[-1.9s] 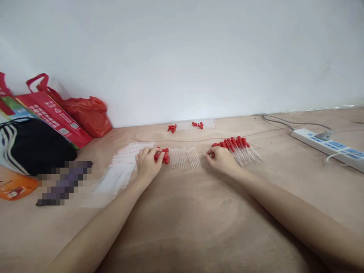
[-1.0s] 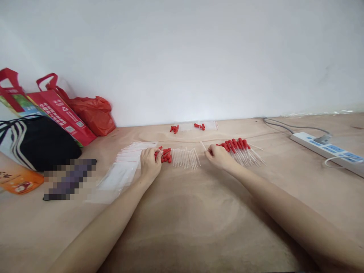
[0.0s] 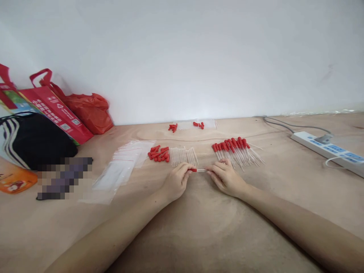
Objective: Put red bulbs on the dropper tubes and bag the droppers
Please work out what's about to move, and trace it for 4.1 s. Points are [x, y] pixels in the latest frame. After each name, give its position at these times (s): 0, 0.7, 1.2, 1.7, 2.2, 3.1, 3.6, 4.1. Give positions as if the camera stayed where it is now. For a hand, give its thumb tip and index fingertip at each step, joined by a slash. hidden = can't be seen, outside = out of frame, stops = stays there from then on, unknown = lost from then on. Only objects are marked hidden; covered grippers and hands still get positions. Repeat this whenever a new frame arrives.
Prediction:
red rubber bulb: [193, 171] [194, 177] [195, 180] [211, 143] [215, 147] stops
clear dropper tube: [202, 171] [203, 176] [202, 179] [219, 150] [219, 159] hidden hidden hidden
red rubber bulb: hidden hidden hidden hidden hidden [177, 157] [187, 182] [190, 174]
clear dropper tube: hidden hidden hidden hidden hidden [193, 153] [206, 151] [201, 176]
left hand: [191, 171]/[196, 171] [197, 178]/[197, 180] [198, 181]/[198, 182] [181, 162]/[178, 151] [165, 153]/[162, 150] [174, 160]/[173, 160] [190, 184]/[192, 178] [194, 175]/[193, 175]
right hand: [210, 173]/[205, 172] [211, 177]/[205, 178] [206, 179]/[204, 182] [225, 158]/[219, 155] [232, 152]/[231, 153] [194, 155]/[196, 154] [209, 157]/[208, 158] [211, 178]/[203, 175]

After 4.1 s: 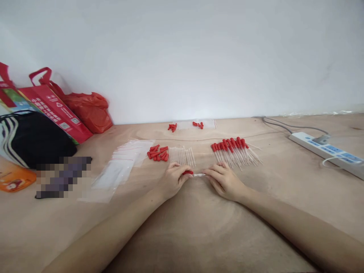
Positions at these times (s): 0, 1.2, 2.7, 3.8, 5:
red rubber bulb: [189, 173] [191, 180] [215, 147] hidden hidden
red rubber bulb: hidden hidden hidden [163, 158] [194, 177]
clear dropper tube: hidden hidden hidden [194, 149] [205, 169]
left hand: [192, 175]/[192, 175] [194, 182]/[194, 183] [164, 154]/[162, 152] [167, 158]/[164, 159] [194, 178]/[195, 176]
right hand: [209, 177]/[202, 175] [210, 178]/[204, 181] [220, 148]/[221, 149] [196, 153]/[199, 155] [213, 173]/[206, 172]

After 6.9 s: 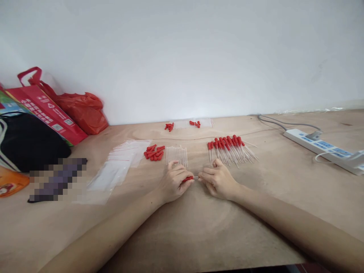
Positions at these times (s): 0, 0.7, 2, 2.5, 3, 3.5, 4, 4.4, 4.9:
red rubber bulb: [188, 179] [209, 145] [209, 146] hidden hidden hidden hidden hidden hidden
clear dropper tube: [197, 178] [211, 158] [211, 157] hidden hidden hidden hidden hidden hidden
red rubber bulb: hidden hidden [179, 177] [177, 169] [187, 170] [188, 172] [187, 175] stops
clear dropper tube: hidden hidden [184, 156] [192, 146] [196, 170] [196, 171] [195, 175] stops
left hand: [193, 180]/[192, 181] [170, 158]/[168, 151] [179, 179]/[182, 177] [178, 171]/[179, 170] [187, 172]/[189, 172] [188, 173]/[190, 174] [190, 177]/[190, 178] stops
right hand: [202, 179]/[201, 181] [214, 155]/[211, 149] [183, 153]/[187, 154] [192, 150]/[193, 152] [202, 172]/[203, 174] [202, 172]/[203, 174] [201, 175]/[203, 178] [200, 175]/[200, 177] [196, 174]/[197, 177]

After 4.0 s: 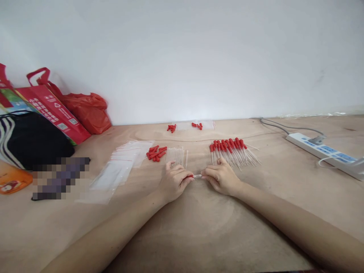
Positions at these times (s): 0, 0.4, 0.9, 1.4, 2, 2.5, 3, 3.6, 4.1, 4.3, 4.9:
red rubber bulb: [190, 176] [191, 177] [192, 176] [207, 146] [214, 147] hidden hidden hidden hidden hidden hidden
clear dropper tube: [198, 176] [198, 177] [198, 176] [213, 152] [217, 157] hidden hidden hidden hidden hidden hidden
red rubber bulb: hidden hidden hidden hidden hidden hidden [175, 162] [187, 178] [190, 176] [190, 178] [191, 183]
clear dropper tube: hidden hidden hidden hidden hidden [186, 157] [184, 153] [204, 170] [198, 176] [198, 178] [199, 182]
left hand: [193, 178]/[192, 179] [194, 178]/[193, 180] [194, 177]/[193, 179] [177, 161]/[176, 152] [163, 156]/[157, 154] [160, 158]/[155, 161] [174, 164]/[171, 166] [189, 178]/[189, 177] [192, 176]/[192, 179] [193, 179]/[193, 181] [195, 184]/[194, 186]
right hand: [204, 176]/[205, 179] [203, 176]/[203, 179] [199, 175]/[199, 179] [214, 156]/[212, 154] [224, 149]/[223, 148] [186, 156]/[192, 158] [185, 156]/[187, 156] [210, 175]/[207, 175] [205, 180]/[203, 181] [207, 180]/[202, 182] [206, 182]/[202, 185]

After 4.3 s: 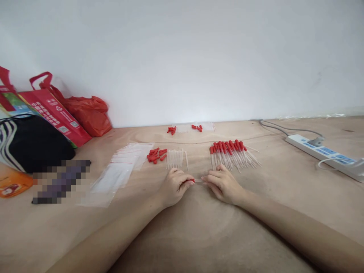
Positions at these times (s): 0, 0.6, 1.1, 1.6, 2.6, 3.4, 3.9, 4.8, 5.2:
red rubber bulb: [191, 180] [192, 185] [193, 170] [212, 147] hidden hidden hidden hidden hidden
red rubber bulb: hidden hidden hidden hidden [168, 160] [189, 173] [191, 173] [193, 181] [192, 178]
clear dropper tube: [187, 160] [187, 160] [187, 160] [187, 160] [183, 154] [199, 173] [199, 173] [200, 181] [200, 179]
left hand: [193, 181]/[194, 184] [196, 187]/[195, 188] [190, 176]/[189, 168] [163, 160]/[161, 157] [168, 163]/[168, 163] [190, 176]/[192, 175] [191, 176]/[195, 174] [195, 183]/[195, 185] [195, 181]/[195, 183]
right hand: [207, 183]/[203, 184] [207, 185]/[203, 188] [206, 174]/[204, 176] [213, 151]/[214, 147] [186, 157]/[188, 160] [207, 176]/[202, 176] [207, 177]/[203, 177] [206, 182]/[204, 185] [202, 180]/[201, 184]

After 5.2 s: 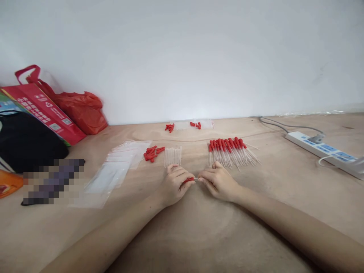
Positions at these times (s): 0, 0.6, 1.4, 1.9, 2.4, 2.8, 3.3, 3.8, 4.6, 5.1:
red rubber bulb: [189, 179] [199, 150] [203, 147] [208, 147] stops
clear dropper tube: [198, 179] [207, 156] [211, 157] stops
red rubber bulb: hidden hidden hidden hidden hidden hidden [153, 155] [187, 172] [189, 176] [189, 181]
clear dropper tube: hidden hidden hidden hidden [176, 155] [186, 147] [199, 139] [212, 160] [198, 176] [197, 180]
left hand: [193, 180]/[193, 182] [177, 167]/[171, 150] [155, 157]/[152, 156] [153, 157]/[154, 155] [153, 155]/[153, 155] [151, 153]/[153, 154] [157, 153]/[159, 154] [186, 173]/[190, 171] [191, 177]/[194, 178] [191, 182]/[195, 184]
right hand: [200, 179]/[199, 183] [207, 160]/[205, 157] [206, 154]/[206, 149] [179, 156]/[182, 154] [176, 155]/[178, 155] [184, 150]/[186, 152] [199, 145]/[199, 147] [221, 166]/[213, 161] [207, 180]/[202, 178] [209, 179]/[201, 181]

